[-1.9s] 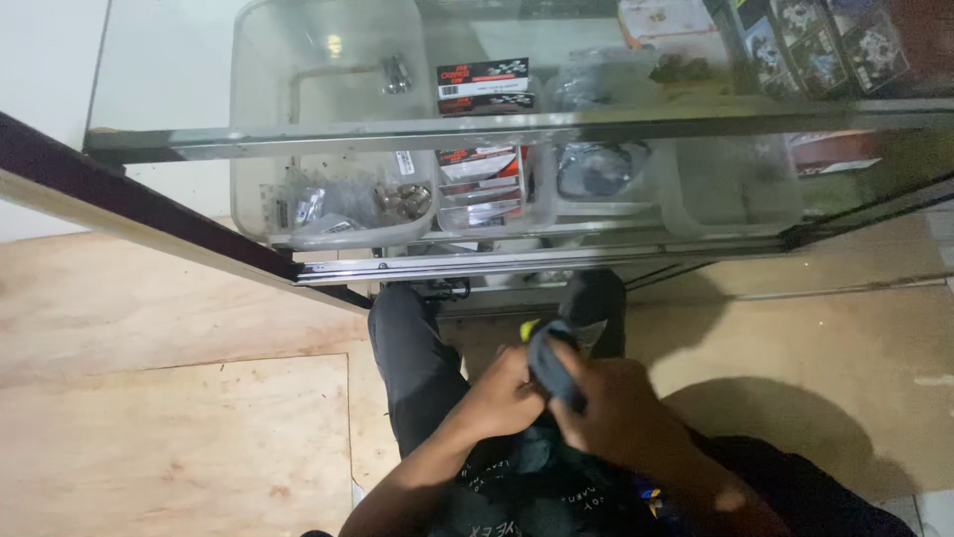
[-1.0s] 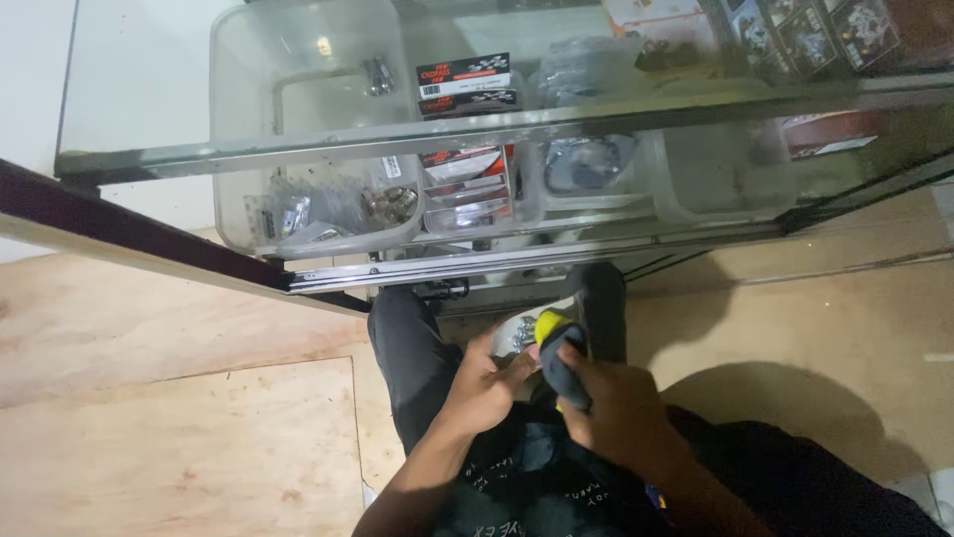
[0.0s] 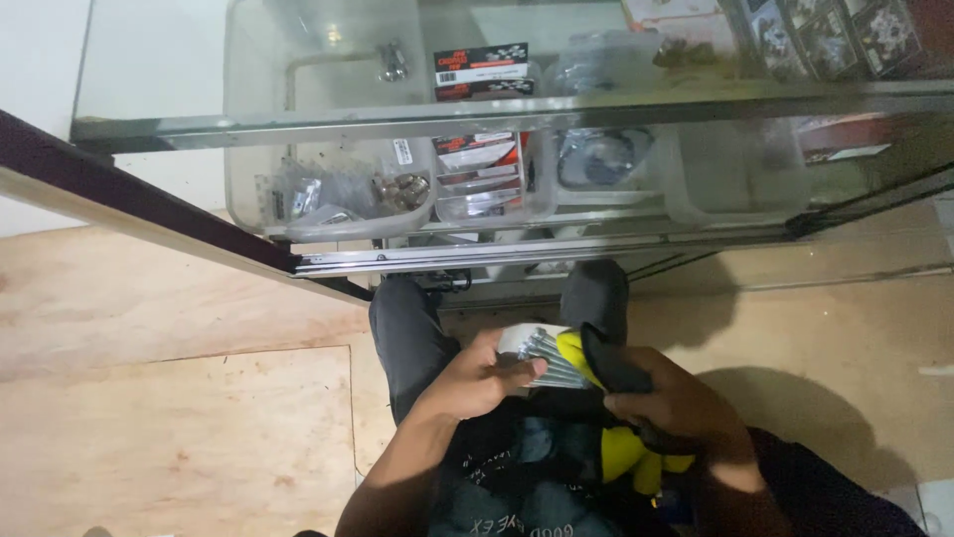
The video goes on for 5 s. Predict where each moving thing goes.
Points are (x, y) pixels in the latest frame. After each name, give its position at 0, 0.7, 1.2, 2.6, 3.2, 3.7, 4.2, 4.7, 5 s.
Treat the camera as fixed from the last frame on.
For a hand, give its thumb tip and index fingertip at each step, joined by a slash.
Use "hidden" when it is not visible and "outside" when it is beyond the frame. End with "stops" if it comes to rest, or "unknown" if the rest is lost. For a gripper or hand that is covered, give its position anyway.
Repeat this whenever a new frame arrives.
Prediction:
yellow and gray cloth: (614, 391) (608, 348) (572, 356) (593, 364) (589, 354) (600, 356) (603, 353) (590, 356) (578, 359)
white card pack of long bolts: (543, 358) (552, 366) (526, 321) (540, 359) (543, 362) (541, 356) (533, 344) (531, 343) (530, 358)
left hand: (544, 372)/(553, 354) (552, 390)/(571, 346) (530, 318)/(536, 309) (553, 372)/(560, 363) (556, 374)/(562, 367) (553, 365)/(560, 358) (544, 352)/(552, 341) (542, 352)/(548, 344) (544, 369)/(552, 360)
right hand: (613, 404)/(611, 363) (589, 361)/(591, 344) (553, 355)/(556, 325) (601, 391)/(583, 343) (592, 385)/(576, 343) (601, 378)/(608, 369) (602, 376)/(600, 359) (593, 382)/(582, 367) (590, 387)/(568, 355)

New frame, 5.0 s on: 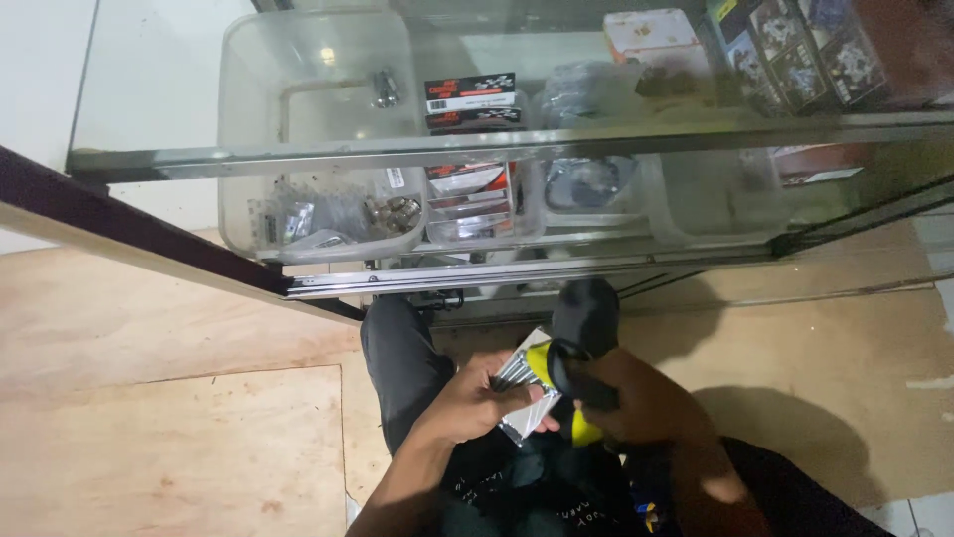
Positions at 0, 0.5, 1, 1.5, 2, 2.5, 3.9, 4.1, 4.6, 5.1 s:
yellow and gray cloth: (574, 382) (593, 372) (569, 385) (598, 352) (572, 377) (570, 374) (595, 388) (599, 390) (596, 392) (585, 391)
white card pack of long bolts: (526, 382) (525, 369) (522, 366) (523, 366) (521, 362) (519, 364) (530, 367) (534, 371) (540, 376) (536, 381)
left hand: (540, 393)/(548, 383) (538, 385)/(546, 365) (537, 382)/(544, 372) (536, 376)/(544, 356) (535, 373)/(533, 357) (534, 371)/(531, 361) (531, 378)/(533, 374) (540, 380)/(542, 374) (531, 389)/(537, 368) (545, 390)/(550, 385)
right hand: (586, 411)/(564, 378) (592, 398)/(591, 383) (581, 422)/(559, 377) (593, 380)/(600, 369) (571, 403)/(571, 352) (573, 410)/(569, 356) (589, 389)/(591, 392) (593, 388)/(590, 382) (581, 404)/(573, 377) (570, 413)/(563, 401)

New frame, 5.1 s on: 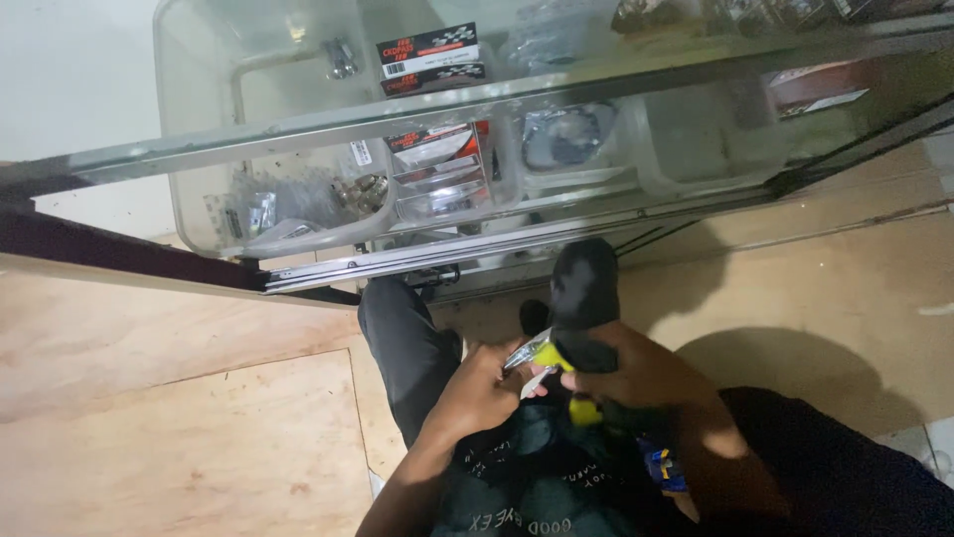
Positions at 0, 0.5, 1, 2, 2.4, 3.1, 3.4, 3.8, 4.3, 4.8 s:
yellow and gray cloth: (581, 362) (580, 376) (567, 349) (577, 357) (600, 385) (577, 339) (595, 326) (580, 371) (596, 362) (574, 347)
white card pack of long bolts: (529, 358) (526, 354) (517, 331) (519, 339) (515, 326) (519, 338) (526, 343) (531, 345) (534, 368) (538, 387)
left hand: (538, 367)/(544, 361) (534, 362)/(540, 354) (521, 344)/(525, 336) (532, 348)/(535, 347) (523, 334)/(526, 330) (528, 349)/(527, 346) (535, 355)/(543, 356) (545, 356)/(556, 356) (539, 380)/(553, 378) (550, 396)/(558, 399)
right hand: (567, 387)/(561, 375) (556, 357)/(560, 354) (542, 330)/(547, 325) (553, 342)/(553, 319) (582, 329)/(604, 353) (562, 349)/(568, 315) (574, 336)/(588, 301) (555, 341)/(562, 341) (581, 350)/(578, 333) (568, 384)/(572, 365)

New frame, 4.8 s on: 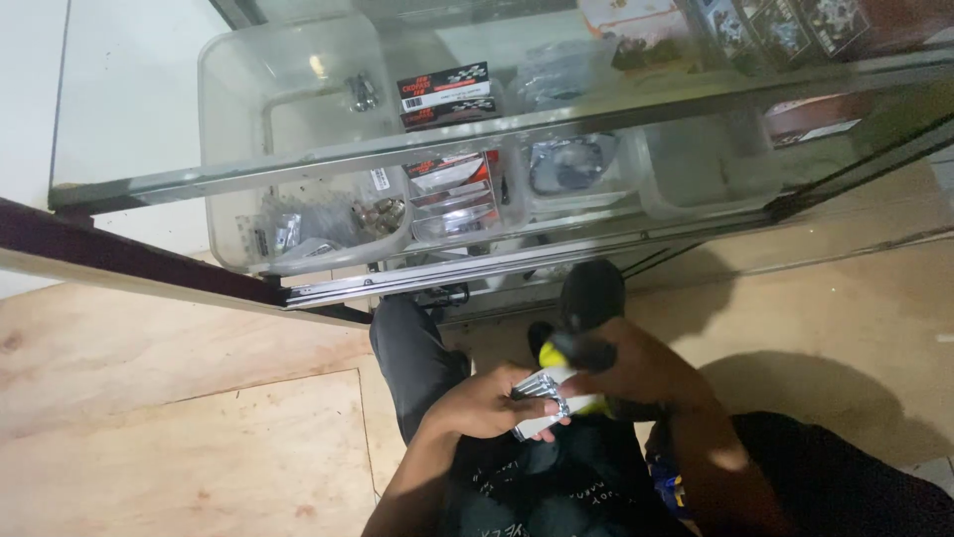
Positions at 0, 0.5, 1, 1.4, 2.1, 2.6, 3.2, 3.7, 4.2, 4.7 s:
yellow and gray cloth: (578, 361) (595, 378) (562, 386) (540, 353) (529, 371) (530, 345) (511, 362) (518, 351) (511, 366) (508, 379)
white card pack of long bolts: (543, 400) (533, 356) (529, 340) (509, 327) (498, 331) (500, 341) (506, 342) (492, 343) (488, 339) (483, 338)
left hand: (554, 409)/(562, 413) (541, 365)/(554, 366) (544, 350)/(537, 328) (549, 352)/(511, 291) (471, 326)/(518, 286) (444, 337)/(529, 297) (437, 326)/(530, 295) (444, 319)/(512, 293) (438, 320)/(513, 291) (426, 320)/(501, 289)
right hand: (572, 397)/(576, 379) (580, 364)/(576, 351) (543, 374)/(549, 374) (534, 393)/(542, 354) (533, 416)/(532, 358) (526, 378)/(524, 320) (509, 399)/(509, 338) (513, 390)/(513, 330) (513, 400)/(511, 342) (515, 421)/(503, 355)

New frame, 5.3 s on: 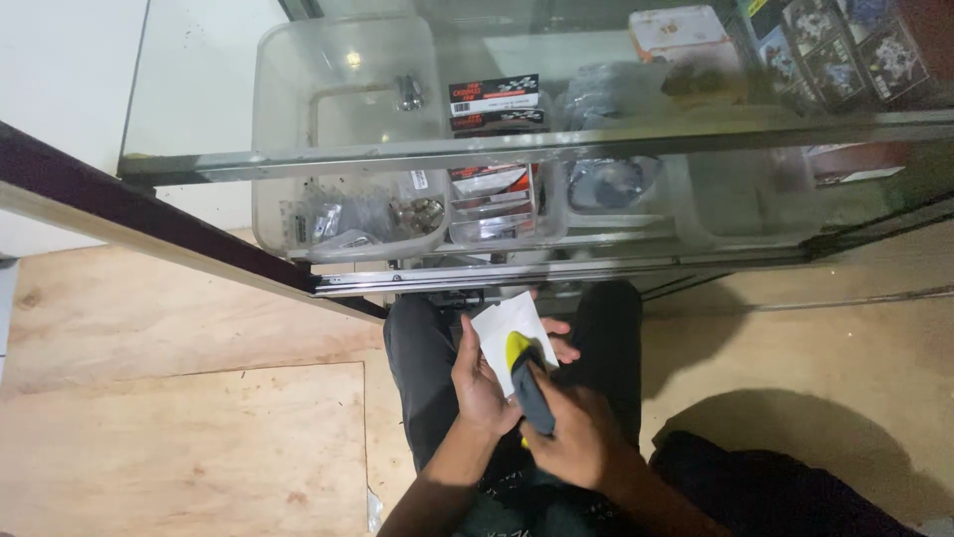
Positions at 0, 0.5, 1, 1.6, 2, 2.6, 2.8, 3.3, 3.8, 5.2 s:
yellow and gray cloth: (529, 382) (560, 375) (584, 390) (583, 396) (580, 378) (605, 377) (604, 383) (604, 384) (666, 329) (703, 217)
white card pack of long bolts: (513, 340) (525, 335) (545, 338) (542, 322) (531, 318) (546, 334) (546, 332) (561, 339) (603, 323) (639, 191)
left hand: (459, 318)/(537, 291) (500, 333)/(517, 292) (554, 351)/(545, 314) (537, 325)/(549, 317) (533, 324)/(551, 312) (547, 338)/(561, 329) (549, 339)/(560, 330) (568, 376)/(577, 341) (591, 343)/(596, 327) (594, 195)/(621, 174)
right hand: (525, 423)/(519, 354) (538, 387)/(548, 382) (585, 352)/(588, 363) (579, 359)/(586, 340) (570, 409)/(580, 373) (604, 394)/(606, 353) (610, 401)/(604, 362) (606, 400)/(600, 360) (648, 316)/(655, 296) (672, 197)/(687, 185)

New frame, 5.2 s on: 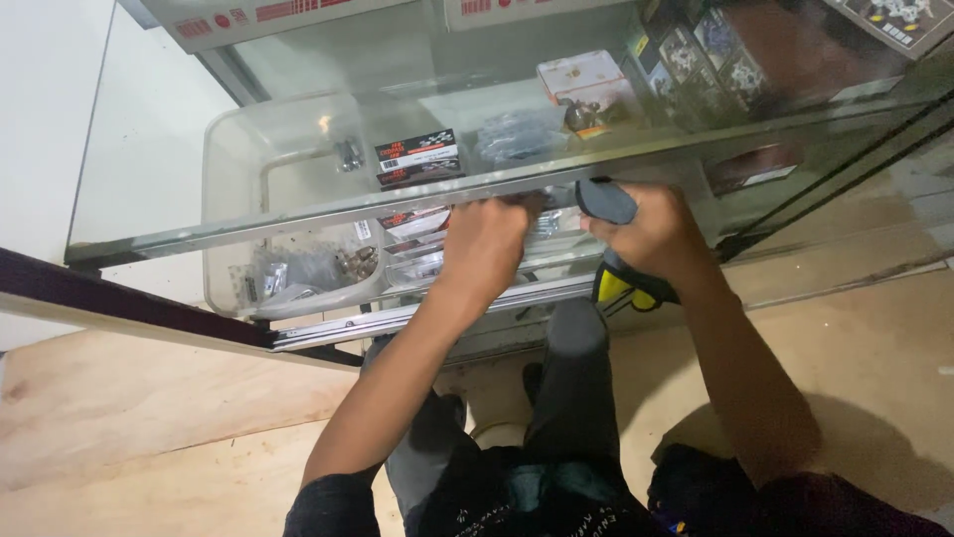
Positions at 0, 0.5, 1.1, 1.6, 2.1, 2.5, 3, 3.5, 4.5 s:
yellow and gray cloth: (616, 239) (612, 240) (642, 244) (613, 386) (593, 405) (592, 417) (592, 415) (574, 425) (462, 371)
white card pack of long bolts: (552, 221) (558, 229) (542, 240) stops
small clear bag of metal parts: (347, 154) (347, 154) (347, 154) (347, 154) (347, 154) (347, 156) (350, 151) (344, 172) (373, 330)
left hand: (513, 229)/(534, 207) (521, 261)/(527, 246) (505, 301)/(524, 268) (316, 250)/(313, 242) (344, 170)/(342, 166) (357, 140)/(335, 141) (363, 148)/(335, 131) (344, 166)/(335, 155) (398, 339)/(382, 307)
right hand: (584, 223)/(598, 211) (588, 232)/(598, 222) (617, 251)/(634, 226) (595, 405)/(598, 381) (578, 422)/(585, 412) (590, 444)/(588, 399) (589, 445)/(593, 387) (563, 453)/(560, 417) (451, 362)/(453, 313)

